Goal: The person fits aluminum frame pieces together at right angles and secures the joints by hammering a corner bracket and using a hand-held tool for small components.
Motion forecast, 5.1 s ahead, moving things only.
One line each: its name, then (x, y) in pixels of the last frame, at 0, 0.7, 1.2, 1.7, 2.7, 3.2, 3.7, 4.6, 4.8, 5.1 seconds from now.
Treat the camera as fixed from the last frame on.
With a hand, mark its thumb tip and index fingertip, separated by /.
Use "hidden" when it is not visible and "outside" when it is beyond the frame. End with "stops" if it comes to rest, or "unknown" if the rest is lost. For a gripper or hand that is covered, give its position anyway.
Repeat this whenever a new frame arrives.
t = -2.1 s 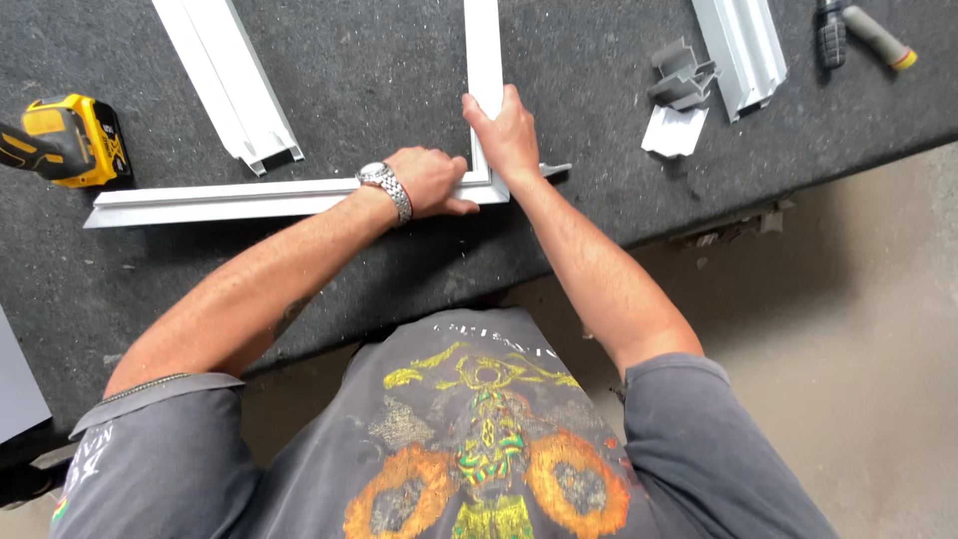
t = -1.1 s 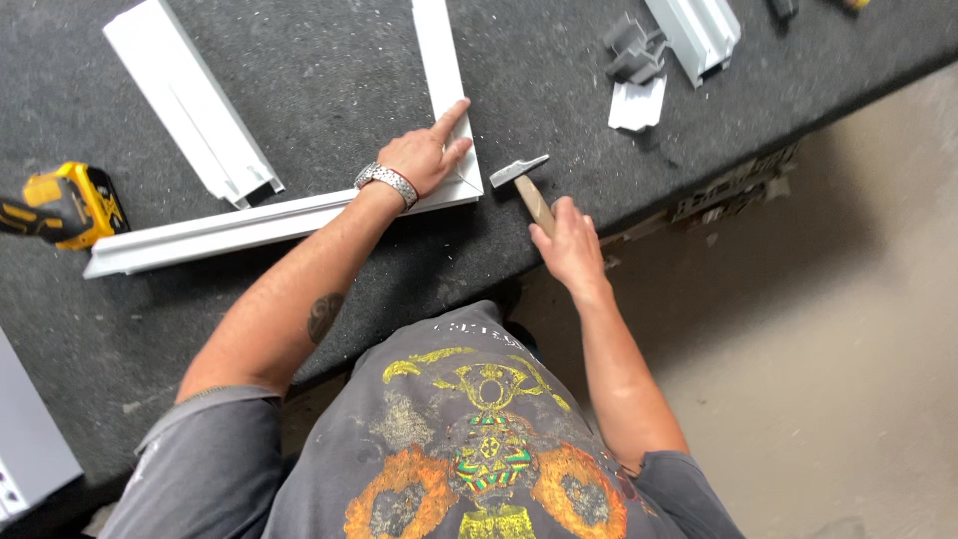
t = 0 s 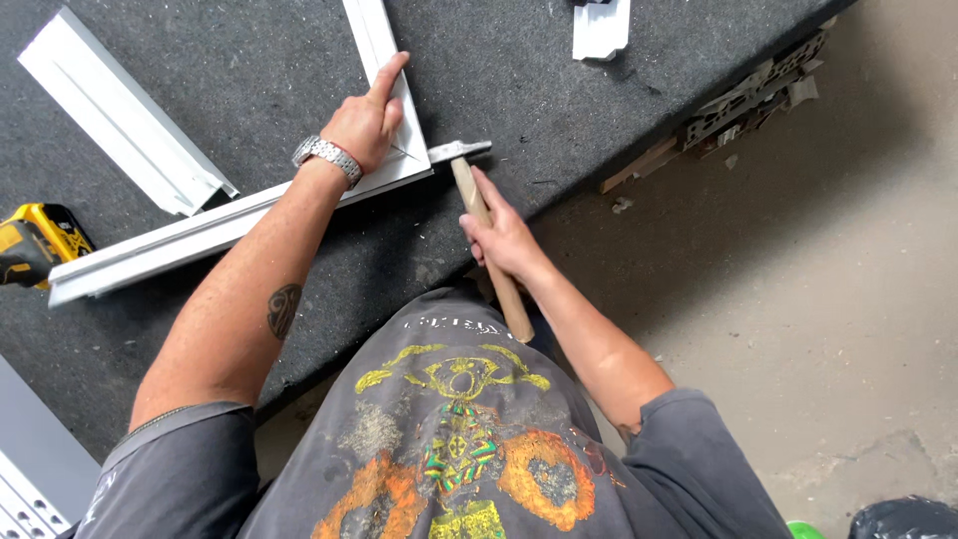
white L-shaped aluminum frame assembly: (344, 189) (324, 169) (211, 146) (271, 174) (285, 166) (280, 168) (286, 156) (289, 166) stops
hammer with wooden handle: (486, 240) (541, 206) (559, 215) (594, 198) (453, 24) (407, 15) (502, 40) (444, 133) (442, 134) (469, 76)
left hand: (395, 106)/(404, 58) (322, 211)/(298, 169) (189, 143)/(226, 144) (296, 182)/(263, 158) (299, 168)/(294, 144) (297, 163)/(299, 148) (299, 161)/(296, 140) (295, 179)/(291, 153) stops
right hand: (473, 214)/(487, 164) (517, 185)/(528, 145) (528, 187)/(539, 148) (566, 172)/(569, 139) (466, 97)/(452, 54) (429, 85)/(415, 47) (488, 58)/(475, 41) (437, 101)/(421, 75) (437, 103)/(419, 76) (458, 58)/(445, 34)

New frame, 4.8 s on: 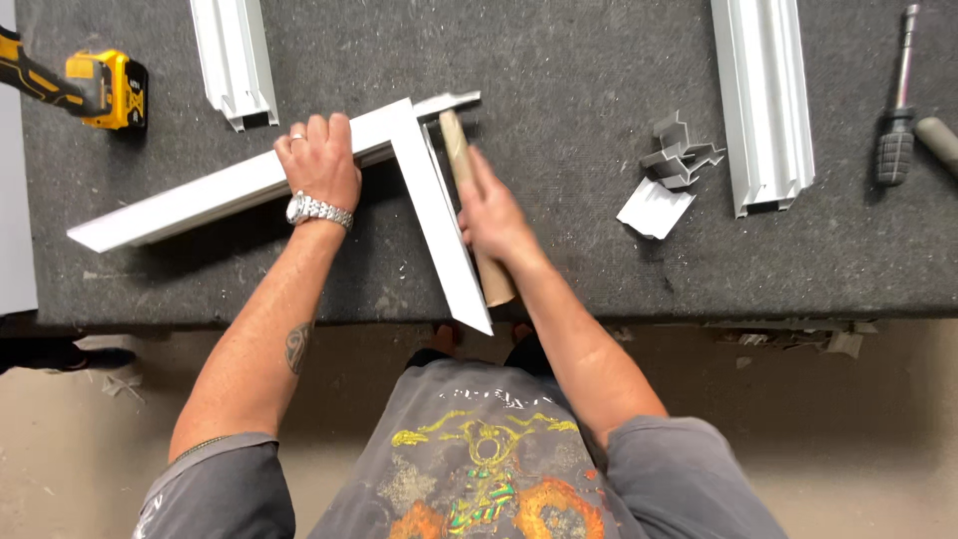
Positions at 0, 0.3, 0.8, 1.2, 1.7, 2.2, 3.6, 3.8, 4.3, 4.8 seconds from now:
white L-shaped aluminum frame assembly: (329, 145) (331, 142) (326, 148) (331, 157) (336, 148) (338, 149) (185, 118) (194, 158) (206, 189) (216, 190)
hammer with wooden handle: (472, 198) (525, 166) (512, 160) stops
left hand: (332, 154)/(341, 137) (333, 150)/(341, 135) (384, 161)/(367, 126) (385, 166)/(373, 126) (384, 156)/(371, 119) (388, 158)/(375, 117) (278, 161)/(229, 126) (272, 204)/(221, 163) (251, 253)/(225, 156) (257, 263)/(245, 171)
right hand: (476, 175)/(480, 142) (518, 151)/(524, 122) (408, 216)/(445, 162) (399, 180)/(446, 155) (396, 163)/(437, 136) (400, 156)/(442, 143) (264, 145)/(300, 120) (262, 180)/(274, 171) (306, 243)/(296, 140) (325, 245)/(292, 152)

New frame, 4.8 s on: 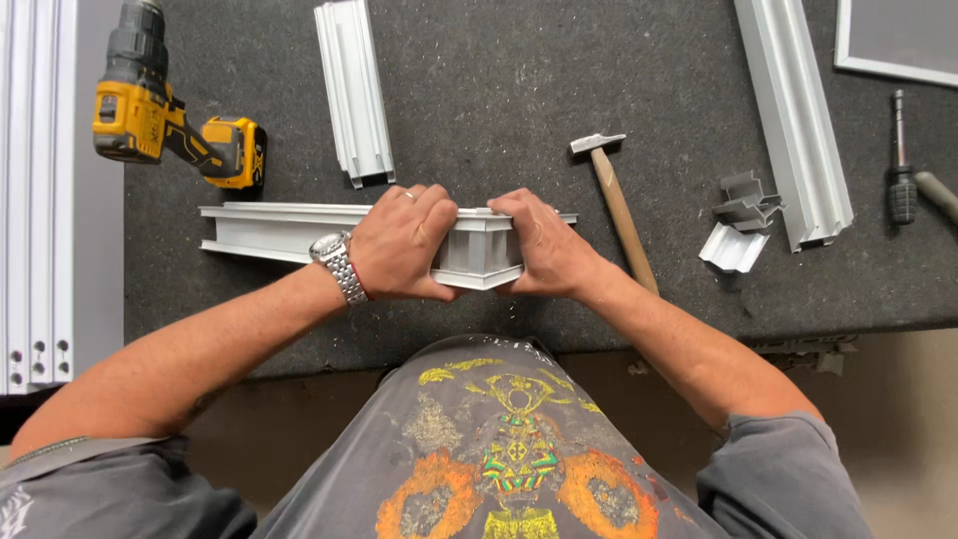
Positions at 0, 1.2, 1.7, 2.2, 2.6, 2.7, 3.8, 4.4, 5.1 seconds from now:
white L-shaped aluminum frame assembly: (416, 244) (397, 341) (418, 271) (419, 274) (416, 274) (414, 276) stops
left hand: (461, 308)/(445, 227) (477, 407)/(458, 337) (491, 298)/(482, 252) (494, 296)/(468, 268) (497, 297)/(462, 276) (497, 294)/(462, 274) (461, 296)/(453, 274) (457, 278)/(457, 285) (468, 309)/(447, 272)
right hand: (495, 290)/(488, 211) (492, 326)/(468, 315) (521, 238)/(505, 231) (452, 207)/(466, 211) (452, 209)/(467, 215) (453, 208)/(470, 216) (447, 212)/(461, 219) (445, 217)/(457, 219) (448, 241)/(457, 238)

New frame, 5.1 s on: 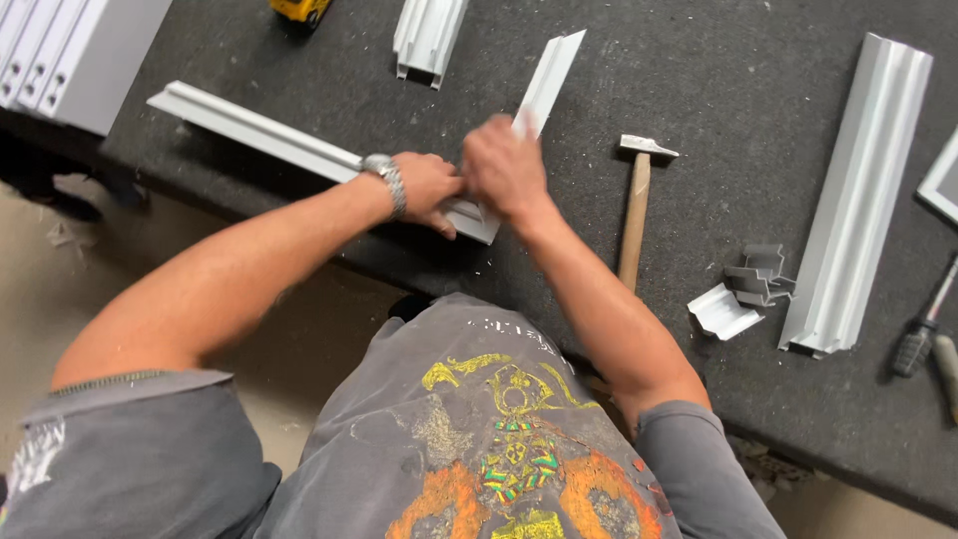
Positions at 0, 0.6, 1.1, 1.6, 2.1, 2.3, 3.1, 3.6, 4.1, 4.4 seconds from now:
white L-shaped aluminum frame assembly: (412, 187) (401, 192) (392, 208) (412, 216) (426, 216) (425, 214) (430, 215) (431, 212) (427, 218) (416, 219)
left hand: (448, 238)/(446, 195) (407, 223)/(406, 180) (387, 219)/(389, 181) (428, 174)/(419, 164) (539, 148)/(508, 150) (538, 147)/(508, 150) (542, 150)/(515, 153) (536, 145)/(510, 150) (541, 164)/(509, 156) (529, 187)/(501, 182)
right hand: (461, 161)/(471, 163) (390, 208)/(424, 177) (384, 190)/(407, 195) (416, 186)/(431, 195) (401, 194)/(416, 205) (406, 186)/(414, 203) (407, 190)/(425, 207) (419, 181)/(426, 204) (426, 231)/(434, 256) (454, 218)/(431, 245)

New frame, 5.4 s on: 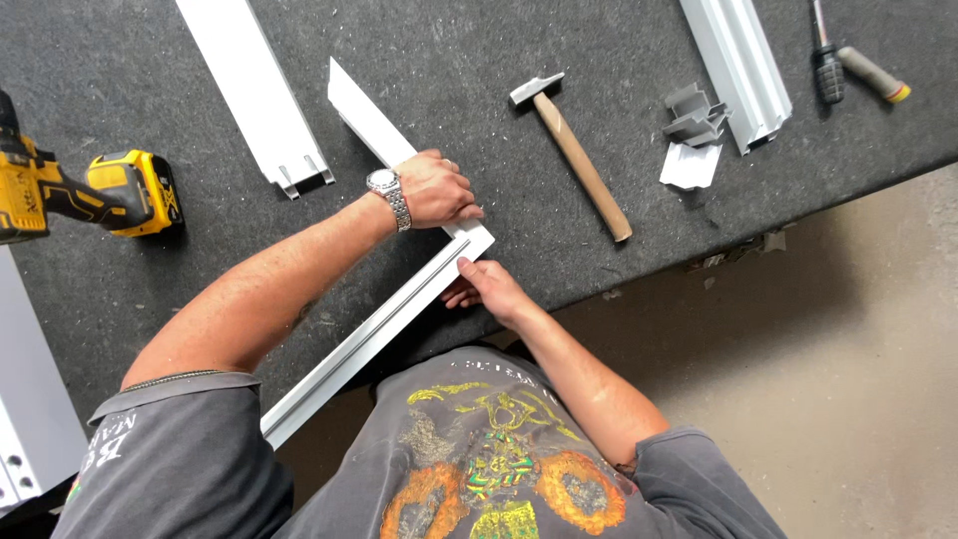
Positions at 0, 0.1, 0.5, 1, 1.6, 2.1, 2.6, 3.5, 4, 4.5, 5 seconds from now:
white L-shaped aluminum frame assembly: (427, 284) (426, 286) (426, 289) (412, 285) (421, 254) (426, 250) (438, 246) (453, 221) (455, 218) (440, 220) (442, 216)
hammer with wooden handle: (576, 159) (576, 159) (576, 159) (576, 159) (576, 159) (576, 159) (573, 173) (582, 242) (588, 243) (578, 191) (578, 191)
left hand: (478, 210)/(452, 207) (478, 212)/(452, 206) (454, 233)/(437, 202) (388, 331)/(369, 311) (391, 279)/(384, 270) (433, 258)/(423, 232) (492, 245)/(509, 180) (504, 205)/(511, 156) (504, 205)/(512, 153) (500, 206)/(503, 153) (506, 214)/(489, 151)
right hand: (459, 260)/(447, 289) (463, 266)/(455, 290) (577, 272)/(568, 282) (437, 201)/(450, 193) (473, 173)/(485, 189) (487, 175)/(499, 191) (562, 184)/(580, 167) (579, 245)/(575, 206) (587, 248)/(582, 206) (639, 206)/(656, 177) (729, 195)/(735, 177)

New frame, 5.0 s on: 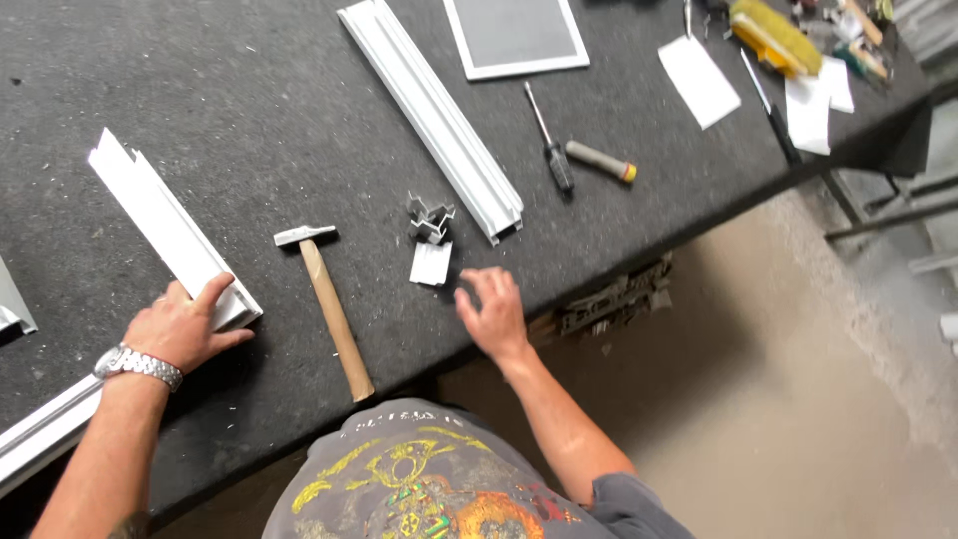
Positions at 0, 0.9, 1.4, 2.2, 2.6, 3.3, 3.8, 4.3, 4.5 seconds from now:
white L-shaped aluminum frame assembly: (157, 352) (151, 356) (150, 363) (147, 361) (130, 363) (160, 342) (169, 341) (138, 359) (140, 361)
left hand: (249, 336)/(227, 275) (242, 331)/(221, 309) (187, 372)/(167, 345) (169, 381)/(150, 354) (144, 389)/(129, 365) (149, 362)/(147, 346) (165, 359)/(163, 341) (156, 375)/(137, 347) (146, 385)/(121, 355)
right hand: (458, 292)/(462, 274) (216, 347)/(197, 314) (195, 344)/(190, 315) (194, 344)/(186, 320) (196, 343)/(183, 316) (198, 343)/(185, 314) (200, 343)/(191, 315) (197, 341)/(183, 310) (195, 344)/(175, 308)

